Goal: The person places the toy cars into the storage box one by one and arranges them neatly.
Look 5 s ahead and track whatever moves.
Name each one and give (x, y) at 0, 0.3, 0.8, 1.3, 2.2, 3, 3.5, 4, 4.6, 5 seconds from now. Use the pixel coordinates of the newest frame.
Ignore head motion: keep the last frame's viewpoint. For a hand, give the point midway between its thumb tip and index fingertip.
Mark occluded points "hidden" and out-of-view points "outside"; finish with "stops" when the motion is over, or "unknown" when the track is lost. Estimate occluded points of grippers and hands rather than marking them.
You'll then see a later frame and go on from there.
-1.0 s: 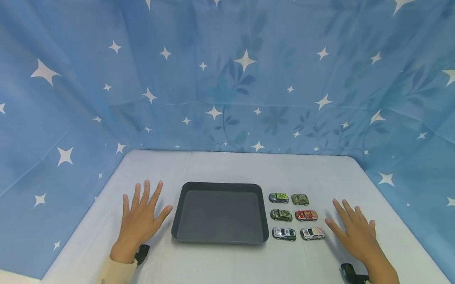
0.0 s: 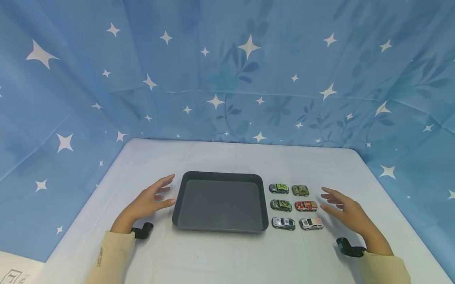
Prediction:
olive camouflage toy jeep: (300, 190) (300, 190) (300, 190) (300, 190) (300, 190) (298, 186) (293, 186) (284, 186) (274, 187) (265, 186)
right hand: (325, 198) (322, 197) (316, 192) (309, 190) (305, 192) (302, 188) (298, 188) (290, 188) (279, 188) (270, 187)

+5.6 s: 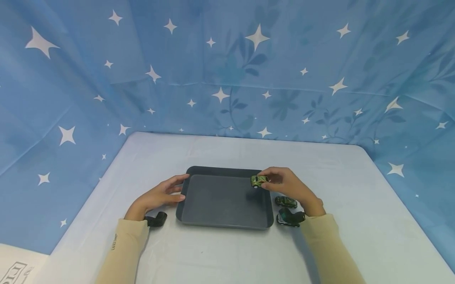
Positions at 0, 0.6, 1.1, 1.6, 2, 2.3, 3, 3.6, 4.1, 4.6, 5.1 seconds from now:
olive camouflage toy jeep: (259, 181) (246, 183) (236, 182) (227, 181) (222, 179) (218, 177) (208, 178) (203, 180) (198, 180) stops
right hand: (264, 182) (250, 184) (240, 183) (231, 182) (225, 180) (221, 178) (212, 179) (207, 180) (201, 180) (201, 179) (207, 181)

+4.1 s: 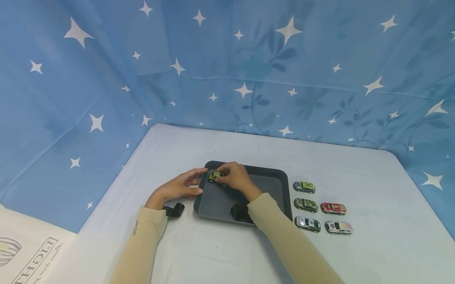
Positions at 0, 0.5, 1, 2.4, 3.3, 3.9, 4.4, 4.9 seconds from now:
right hand: (219, 176) (220, 175) (225, 177) (251, 182) (267, 185) (277, 188) (286, 190) (297, 194)

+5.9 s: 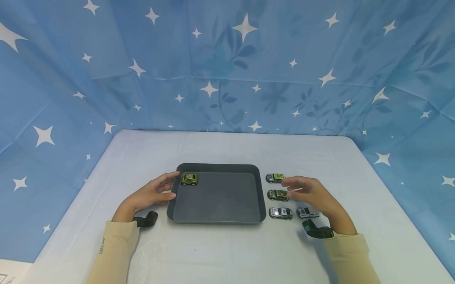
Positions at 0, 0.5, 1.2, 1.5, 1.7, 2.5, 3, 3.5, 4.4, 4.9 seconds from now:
red toy car: (303, 195) (303, 195) (303, 195) (303, 195) (303, 195) (303, 194) (304, 192) (305, 189) (288, 186) (276, 187)
right hand: (288, 189) (294, 190) (303, 189) (306, 189) (306, 189) (305, 197) (307, 196) (306, 192) (290, 188) (278, 188)

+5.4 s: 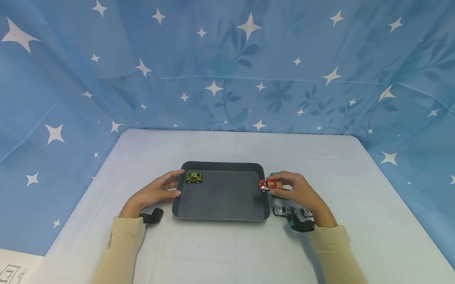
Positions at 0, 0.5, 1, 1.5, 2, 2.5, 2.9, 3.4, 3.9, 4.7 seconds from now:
red toy car: (270, 185) (261, 187) (255, 187) (248, 188) (241, 189) (234, 190) (227, 192) (220, 192) (213, 192) (205, 191)
right hand: (273, 186) (264, 188) (258, 189) (251, 190) (244, 192) (235, 192) (229, 192) (222, 195) (216, 194) (207, 193)

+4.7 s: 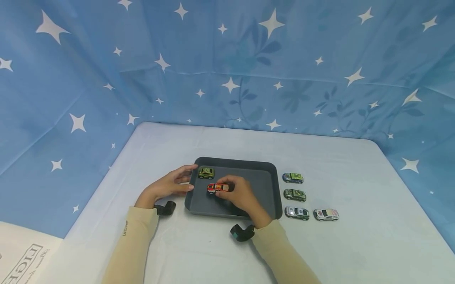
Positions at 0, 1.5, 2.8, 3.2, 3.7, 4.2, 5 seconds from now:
red toy car: (218, 188) (207, 185) stops
right hand: (219, 189) (208, 186) (217, 189) (221, 194) (232, 196) (244, 198) (261, 198)

